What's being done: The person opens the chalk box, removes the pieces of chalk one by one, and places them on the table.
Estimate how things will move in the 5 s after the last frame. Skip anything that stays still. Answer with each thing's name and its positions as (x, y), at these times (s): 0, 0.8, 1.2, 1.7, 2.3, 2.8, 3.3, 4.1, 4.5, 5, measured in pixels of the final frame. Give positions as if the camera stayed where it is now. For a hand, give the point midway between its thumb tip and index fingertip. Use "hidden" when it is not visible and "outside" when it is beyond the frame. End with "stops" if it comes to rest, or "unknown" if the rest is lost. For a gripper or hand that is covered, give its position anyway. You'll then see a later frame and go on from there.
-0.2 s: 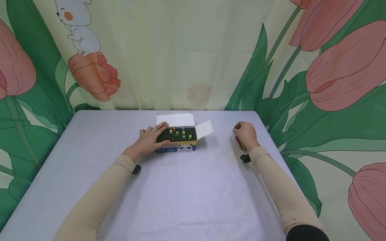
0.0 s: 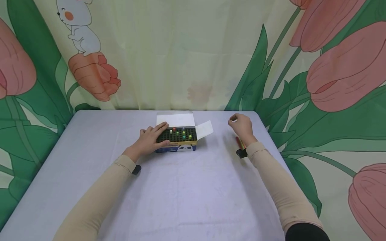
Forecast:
yellow-green chalk stick: (191, 137) (191, 137) (191, 137) (191, 137) (190, 137) (190, 137) (189, 136) (190, 132) (191, 131) (193, 128)
right hand: (232, 121) (196, 123) (193, 132) (191, 138) (191, 138) (191, 137) (190, 135) (191, 127) (193, 125) (195, 122)

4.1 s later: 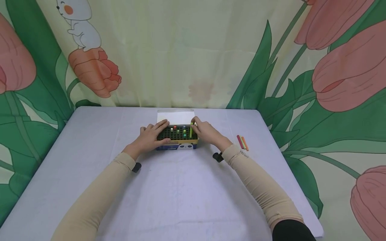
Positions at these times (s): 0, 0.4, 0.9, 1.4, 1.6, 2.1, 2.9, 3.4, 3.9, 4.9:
yellow-green chalk stick: (191, 131) (192, 129) (194, 126) (201, 126) (204, 127) (214, 128) (235, 137) (239, 141) stops
right hand: (192, 125) (194, 124) (196, 121) (201, 119) (204, 120) (217, 120) (238, 129) (239, 134) (239, 137) (240, 133)

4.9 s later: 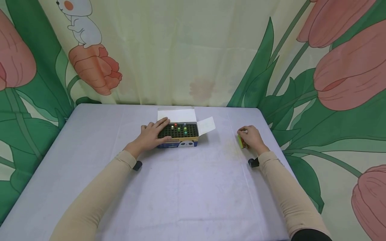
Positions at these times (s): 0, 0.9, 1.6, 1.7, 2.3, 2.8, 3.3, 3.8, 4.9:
teal green chalk stick: (185, 133) (185, 133) (185, 133) (185, 133) (185, 132) (186, 132) (185, 132) (186, 130) (191, 124)
right hand: (241, 131) (217, 103) (189, 127) (188, 129) (187, 134) (187, 133) (186, 130) (188, 125) (194, 115)

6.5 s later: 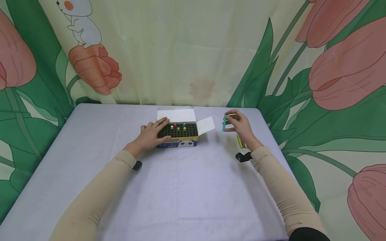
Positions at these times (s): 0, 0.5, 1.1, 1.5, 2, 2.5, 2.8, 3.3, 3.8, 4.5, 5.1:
teal green chalk stick: (224, 123) (234, 129) (237, 137) (238, 140) stops
right hand: (228, 115) (237, 122) (238, 129) (239, 133) (238, 136) (238, 135) (238, 129) (228, 102) (201, 105) (188, 121) (186, 129)

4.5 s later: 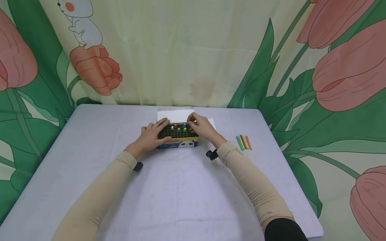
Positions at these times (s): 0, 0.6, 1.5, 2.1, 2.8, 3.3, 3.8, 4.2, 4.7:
yellow-green chalk stick: (185, 130) (185, 130) (185, 129) (185, 125) (189, 122) (194, 120) (203, 119) (218, 119) (231, 127)
right hand: (189, 122) (186, 129) (186, 126) (187, 122) (192, 115) (197, 112) (205, 111) (221, 111) (235, 120)

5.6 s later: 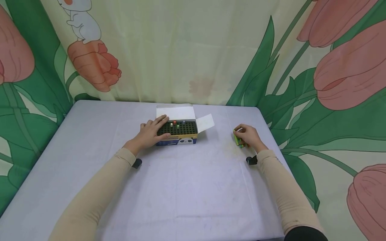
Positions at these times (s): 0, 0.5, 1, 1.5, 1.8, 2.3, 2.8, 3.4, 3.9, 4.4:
right hand: (236, 132) (236, 134) (236, 136) (235, 136) (235, 136) (238, 130) (240, 119) (223, 98) (197, 106) (185, 119)

